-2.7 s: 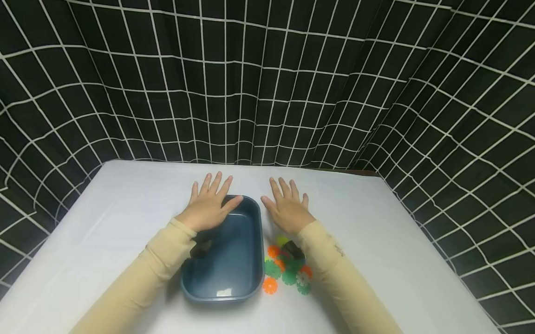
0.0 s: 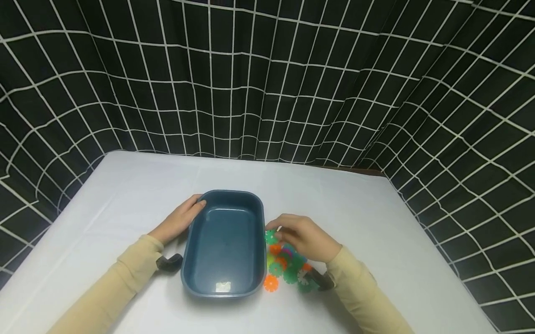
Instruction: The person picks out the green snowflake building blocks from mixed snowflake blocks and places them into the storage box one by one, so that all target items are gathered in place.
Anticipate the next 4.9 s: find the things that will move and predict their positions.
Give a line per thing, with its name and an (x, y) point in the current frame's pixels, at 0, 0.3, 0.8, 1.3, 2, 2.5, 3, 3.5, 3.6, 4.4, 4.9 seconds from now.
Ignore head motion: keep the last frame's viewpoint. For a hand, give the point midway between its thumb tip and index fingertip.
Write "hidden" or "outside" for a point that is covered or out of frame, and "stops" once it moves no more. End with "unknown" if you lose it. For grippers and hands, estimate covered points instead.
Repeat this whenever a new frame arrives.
green snowflake block: (271, 238) (255, 234) (236, 251) (238, 269) (239, 278) stops
green snowflake block: (296, 263) (296, 263) (296, 263) (296, 263) (296, 263) (296, 263) (296, 263) (296, 263) (293, 262) (292, 254) (274, 227)
right hand: (276, 234) (260, 230) (241, 247) (243, 263) (240, 273) (241, 266) (273, 242) (300, 262) (301, 260) (299, 254) (278, 227)

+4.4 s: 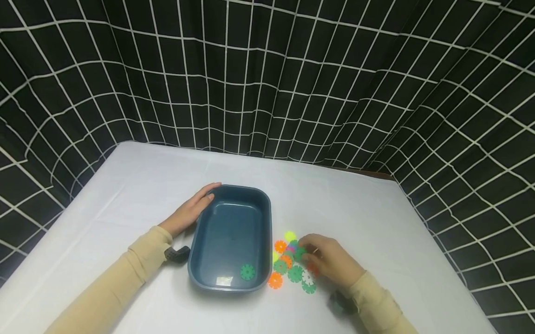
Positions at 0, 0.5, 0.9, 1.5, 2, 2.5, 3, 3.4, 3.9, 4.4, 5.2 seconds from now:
green snowflake block: (299, 253) (283, 225) (249, 214) (214, 242) (210, 267) (216, 276) stops
right hand: (306, 254) (287, 226) (252, 216) (218, 243) (214, 263) (215, 269) (220, 263) (252, 241) (295, 229) (302, 245) (302, 246)

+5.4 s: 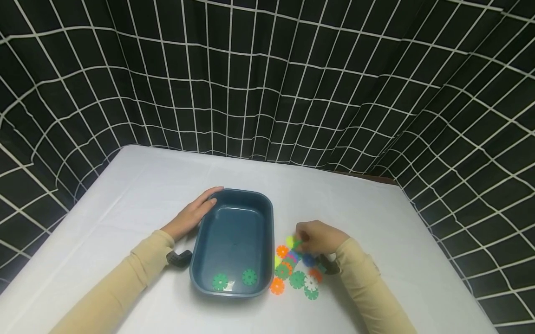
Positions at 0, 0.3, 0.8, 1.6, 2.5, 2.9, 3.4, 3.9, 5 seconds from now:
green snowflake block: (298, 240) (294, 234) (275, 217) (243, 250) (248, 255) (249, 258) stops
right hand: (304, 247) (300, 236) (277, 217) (245, 251) (250, 250) (251, 252) (248, 250) (289, 228) (302, 256)

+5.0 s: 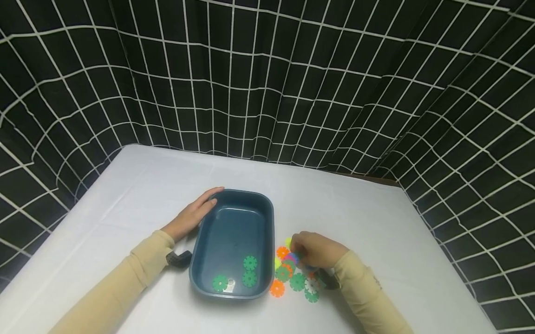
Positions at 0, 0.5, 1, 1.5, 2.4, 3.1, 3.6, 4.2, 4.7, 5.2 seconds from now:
green snowflake block: (296, 255) (299, 252) (301, 243) (282, 215) (246, 245) (252, 250) stops
right hand: (303, 258) (304, 257) (307, 243) (282, 214) (247, 244) (248, 243) (273, 224) (294, 261) (290, 271) (288, 270)

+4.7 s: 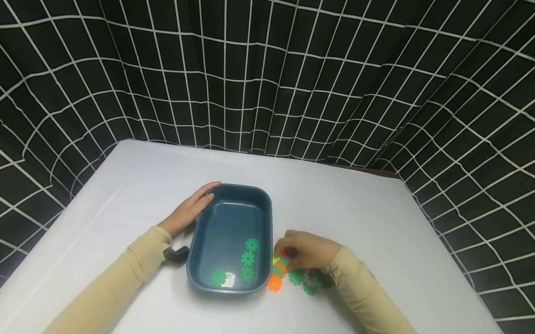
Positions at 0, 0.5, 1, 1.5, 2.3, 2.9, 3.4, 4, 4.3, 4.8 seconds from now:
green snowflake block: (283, 264) (281, 261) (280, 261) (284, 245) (290, 219) (255, 211) (247, 231) stops
right hand: (289, 265) (286, 265) (284, 269) (289, 261) (294, 222) (256, 211) (249, 230) (249, 229) (249, 227) (289, 225)

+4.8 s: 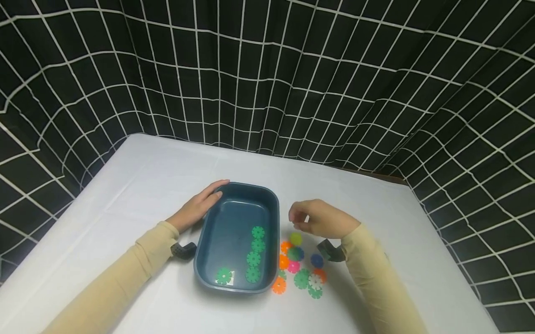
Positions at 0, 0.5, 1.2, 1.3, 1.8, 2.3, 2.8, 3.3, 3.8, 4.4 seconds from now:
green snowflake block: (294, 253) (293, 253) (296, 250) (296, 248) (285, 200) (253, 213) (255, 222) stops
right hand: (298, 227) (296, 255) (299, 252) (300, 250) (285, 202) (255, 214) (257, 220) (257, 221) (258, 213) (305, 244)

